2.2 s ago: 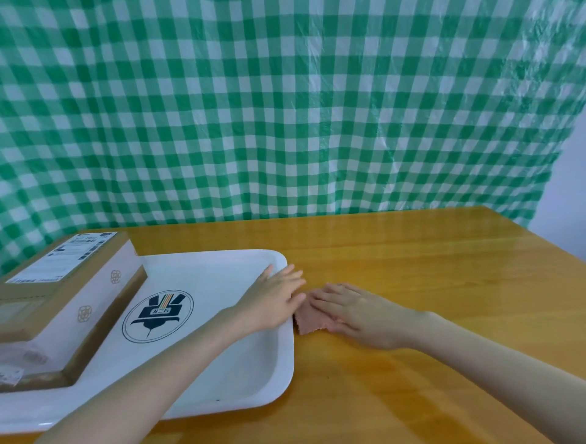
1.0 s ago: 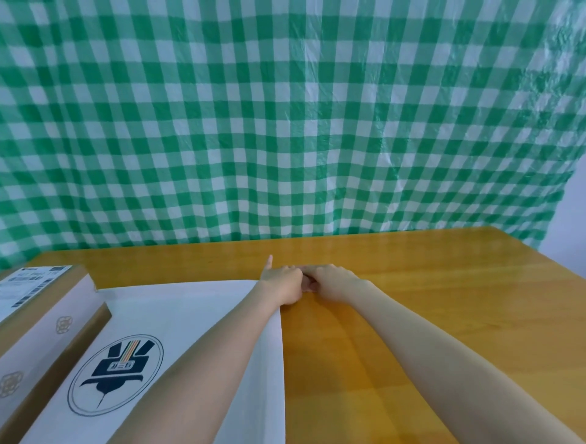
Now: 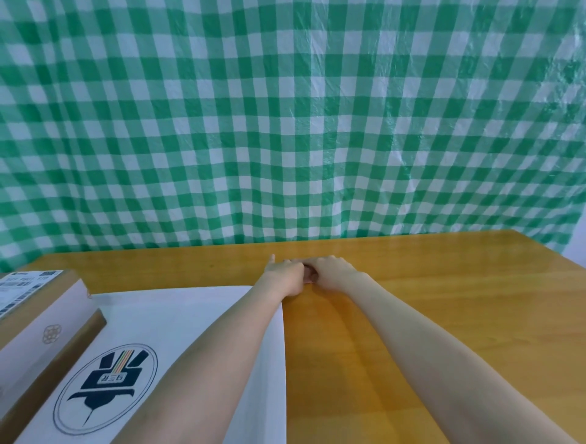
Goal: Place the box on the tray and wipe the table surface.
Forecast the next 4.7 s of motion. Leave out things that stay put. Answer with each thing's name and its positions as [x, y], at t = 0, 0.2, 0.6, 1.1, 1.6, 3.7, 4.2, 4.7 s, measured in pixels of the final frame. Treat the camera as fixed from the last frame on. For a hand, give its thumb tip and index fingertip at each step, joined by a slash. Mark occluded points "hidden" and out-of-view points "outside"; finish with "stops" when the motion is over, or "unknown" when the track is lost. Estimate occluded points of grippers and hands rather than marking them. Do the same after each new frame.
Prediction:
pink cleaning cloth: [309, 273] [308, 280] [308, 295] [316, 328] [330, 397] hidden hidden hidden
left hand: [296, 273]/[307, 274] [291, 281]/[302, 272] [293, 298]/[302, 289] [298, 329]/[301, 326] [310, 397]/[308, 384] unknown
right hand: [312, 273]/[292, 257] [313, 281]/[295, 265] [315, 296]/[297, 282] [321, 330]/[303, 309] [333, 406]/[304, 367] unknown

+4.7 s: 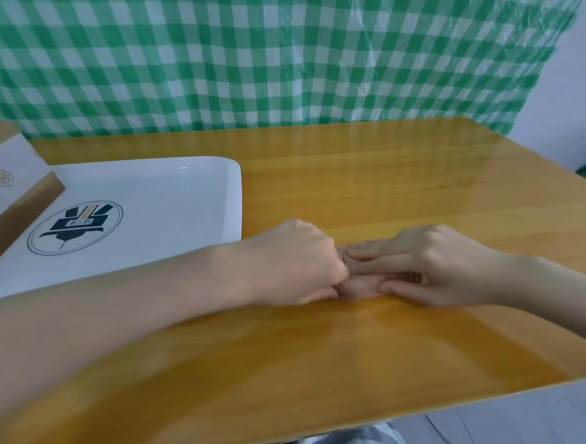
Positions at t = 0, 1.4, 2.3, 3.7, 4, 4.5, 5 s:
pink cleaning cloth: hidden [296, 157] [300, 153] [359, 200] [373, 224] [407, 275] [435, 344]

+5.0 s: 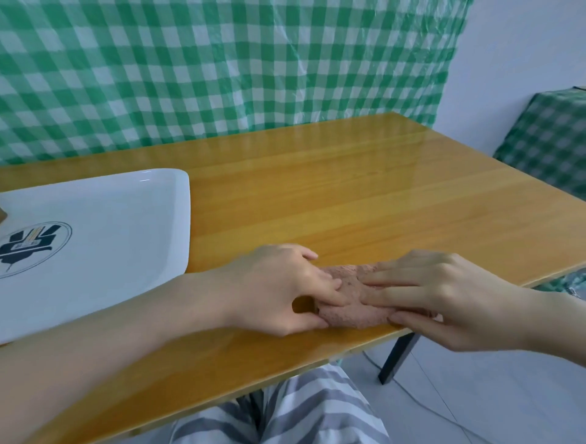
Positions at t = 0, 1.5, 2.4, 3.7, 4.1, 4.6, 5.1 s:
pink cleaning cloth: [355, 296] [387, 258] [348, 211] [330, 160] [325, 158] [265, 170] [332, 145]
left hand: [326, 323]/[348, 301] [264, 227]/[283, 207] [204, 185]/[191, 164] [201, 176]/[191, 167] [201, 173]/[191, 164] [198, 173]/[202, 164] [201, 174]/[202, 165]
right hand: [386, 306]/[361, 295] [410, 290]/[384, 256] [351, 224]/[336, 200] [339, 169]/[323, 156] [332, 166]/[312, 155] [274, 176]/[259, 164] [327, 147]/[321, 146]

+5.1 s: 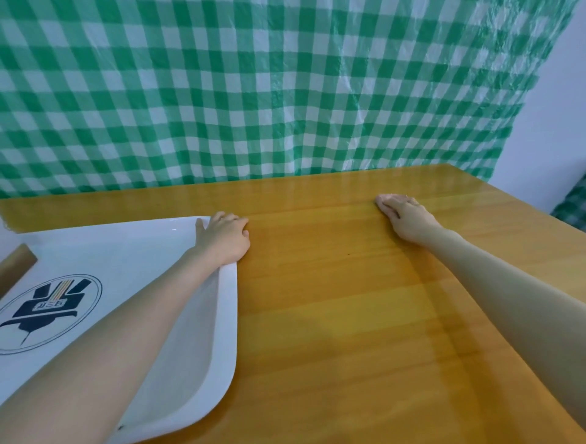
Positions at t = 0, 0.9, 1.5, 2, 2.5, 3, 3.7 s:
pink cleaning cloth: [391, 203] [361, 275] [439, 369] [558, 409] [432, 327] [400, 223] [253, 213]
left hand: [245, 227]/[246, 215] [238, 228]/[245, 218] [240, 228]/[244, 215] [240, 230]/[243, 217] [243, 229]/[245, 217] [246, 229]/[245, 219] [230, 226]/[218, 207]
right hand: [386, 206]/[377, 202] [366, 269]/[344, 274] [445, 358]/[427, 365] [528, 334]/[472, 324] [449, 362]/[411, 335] [401, 244]/[389, 218] [258, 229]/[242, 218]

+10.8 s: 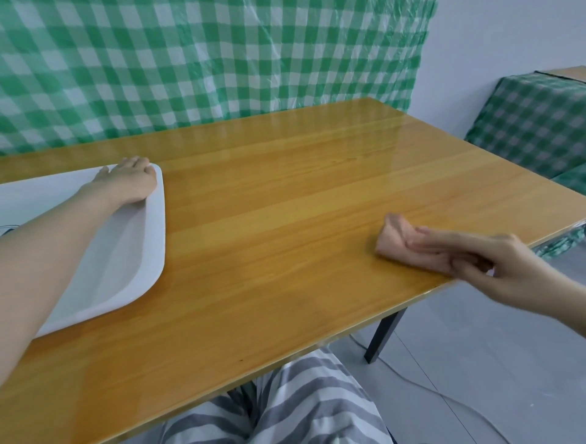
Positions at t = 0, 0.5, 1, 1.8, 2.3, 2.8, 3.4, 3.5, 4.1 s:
pink cleaning cloth: [409, 246] [391, 253] [364, 171] [319, 139] [244, 140] [166, 155] [294, 129] [309, 130] [267, 132]
right hand: [452, 263]/[408, 241] [437, 271]/[395, 253] [391, 178]/[362, 165] [334, 146]/[318, 131] [257, 151]/[243, 136] [185, 172]/[157, 153] [306, 143]/[295, 124] [321, 141]/[311, 122] [278, 145]/[268, 132]

